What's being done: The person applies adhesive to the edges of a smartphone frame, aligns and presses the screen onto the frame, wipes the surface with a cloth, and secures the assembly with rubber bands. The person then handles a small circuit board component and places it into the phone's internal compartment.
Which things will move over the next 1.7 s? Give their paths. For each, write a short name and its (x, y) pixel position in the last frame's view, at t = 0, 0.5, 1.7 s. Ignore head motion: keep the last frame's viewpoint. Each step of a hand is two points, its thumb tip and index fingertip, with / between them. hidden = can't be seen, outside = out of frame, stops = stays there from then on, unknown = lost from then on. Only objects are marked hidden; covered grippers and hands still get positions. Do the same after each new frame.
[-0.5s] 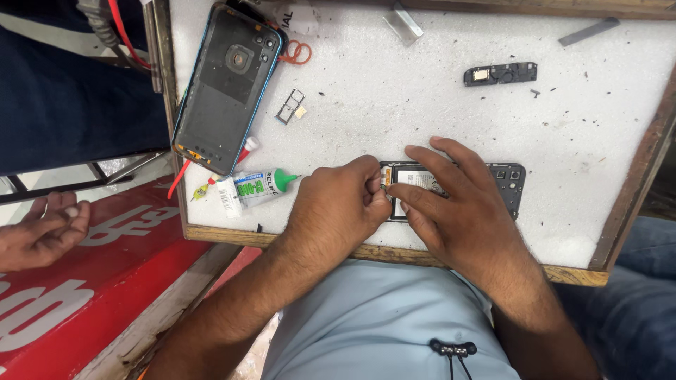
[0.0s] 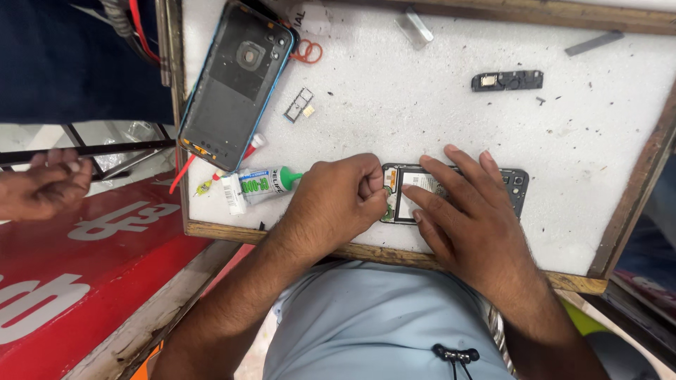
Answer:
left hand: (382, 193)/(373, 191) (379, 193)/(375, 188) (392, 192)/(378, 161)
right hand: (419, 220)/(407, 189) (410, 224)/(405, 184) (412, 201)/(401, 173)

